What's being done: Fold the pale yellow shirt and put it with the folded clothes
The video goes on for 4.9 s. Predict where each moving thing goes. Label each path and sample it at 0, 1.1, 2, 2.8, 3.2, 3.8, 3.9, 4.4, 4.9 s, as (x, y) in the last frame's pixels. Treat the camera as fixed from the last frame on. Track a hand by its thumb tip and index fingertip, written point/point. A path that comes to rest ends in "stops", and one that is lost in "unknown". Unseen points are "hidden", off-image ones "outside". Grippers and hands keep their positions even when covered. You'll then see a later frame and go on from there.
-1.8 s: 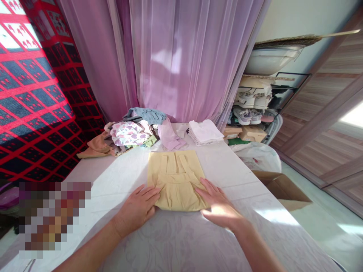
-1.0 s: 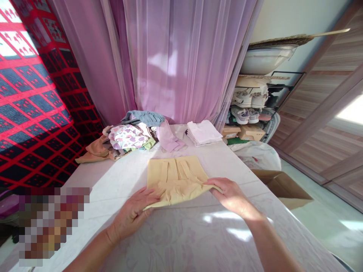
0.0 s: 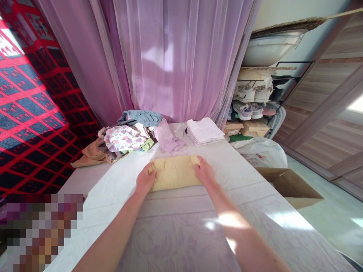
left hand: (154, 172)/(152, 163) (151, 160)/(151, 163) (166, 170)/(163, 163) (163, 170)/(161, 163) (166, 169)/(164, 165) (178, 172)/(172, 163) (175, 172)/(169, 164) (163, 176)/(159, 167) (162, 176)/(160, 167)
right hand: (198, 165)/(198, 157) (181, 167)/(183, 160) (186, 164)/(187, 158) (189, 166)/(188, 160) (192, 169)/(190, 162) (193, 170)/(190, 162) (193, 170)/(190, 162) (191, 168)/(189, 162) (176, 173)/(176, 165)

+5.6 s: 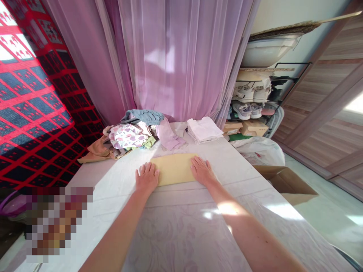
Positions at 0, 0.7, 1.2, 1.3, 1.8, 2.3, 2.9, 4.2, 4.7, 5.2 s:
left hand: (157, 170)/(155, 165) (168, 164)/(164, 158) (157, 168)/(152, 162) (155, 168)/(151, 162) (150, 172)/(153, 167) (150, 177)/(153, 172) (149, 178)/(154, 172) (156, 177)/(155, 167) (157, 178)/(156, 169) (156, 174)/(156, 170)
right hand: (192, 166)/(191, 159) (193, 167)/(191, 160) (193, 166)/(191, 160) (194, 166)/(192, 161) (197, 164)/(195, 163) (197, 164)/(195, 163) (198, 164)/(195, 164) (195, 162)/(194, 156) (181, 162)/(183, 155) unknown

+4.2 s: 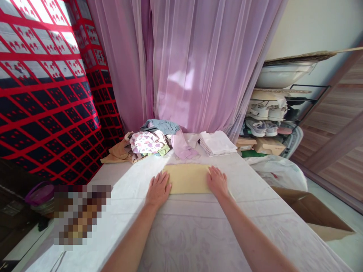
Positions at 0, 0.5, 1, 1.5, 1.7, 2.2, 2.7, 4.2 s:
left hand: (169, 184)/(169, 174) (170, 185)/(169, 176) (170, 181)/(169, 177) (182, 171)/(177, 166) (179, 172)/(173, 166) (177, 174)/(172, 167) (177, 173)/(172, 167) (189, 184)/(184, 172)
right hand: (209, 173)/(207, 168) (194, 171)/(196, 166) unknown

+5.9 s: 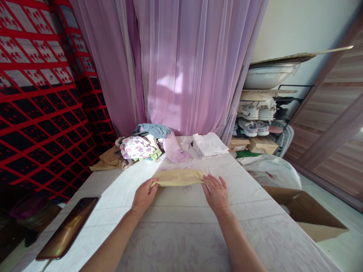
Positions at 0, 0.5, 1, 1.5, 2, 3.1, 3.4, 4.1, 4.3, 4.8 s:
pale yellow shirt: (180, 178) (170, 190) (169, 190) (169, 191) stops
left hand: (156, 183)/(159, 180) (146, 174)/(146, 175) (138, 187)/(140, 188) (141, 190)/(141, 186) (140, 194)/(143, 191) (143, 174)/(143, 175) (168, 186)/(164, 176) (162, 184)/(158, 176) (161, 183)/(155, 175) (152, 181)/(148, 176)
right hand: (204, 183)/(200, 181) (193, 171)/(192, 165) (201, 185)/(201, 183) (198, 186)/(199, 182) (200, 191)/(199, 184) (180, 196)/(179, 185) (182, 195)/(181, 185) (174, 184)/(178, 176) (181, 183)/(185, 176) (185, 184)/(189, 177)

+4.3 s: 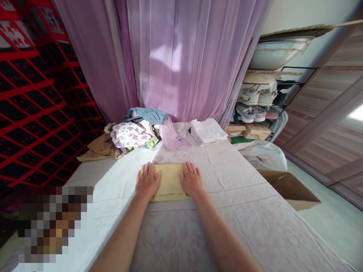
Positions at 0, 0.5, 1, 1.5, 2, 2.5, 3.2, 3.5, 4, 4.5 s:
left hand: (158, 172)/(151, 164) (149, 171)/(144, 165) (171, 172)/(166, 164) (158, 170)/(152, 162) (153, 170)/(145, 163) (153, 170)/(145, 163) (143, 171)/(142, 166) (134, 188)/(132, 194) (138, 196)/(138, 197) (135, 197)/(133, 201)
right hand: (180, 172)/(183, 164) (183, 172)/(187, 165) (184, 172)/(187, 165) (184, 173)/(187, 165) (184, 173)/(188, 166) (159, 179)/(159, 170) (189, 182)/(190, 172) stops

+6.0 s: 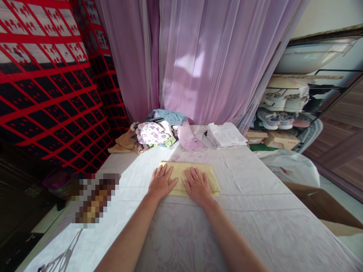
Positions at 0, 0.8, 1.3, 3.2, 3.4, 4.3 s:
right hand: (185, 181)/(184, 171) (198, 184)/(199, 173) (198, 184)/(199, 174) (206, 165)/(207, 166) (206, 167)/(208, 169) (206, 158)/(208, 159)

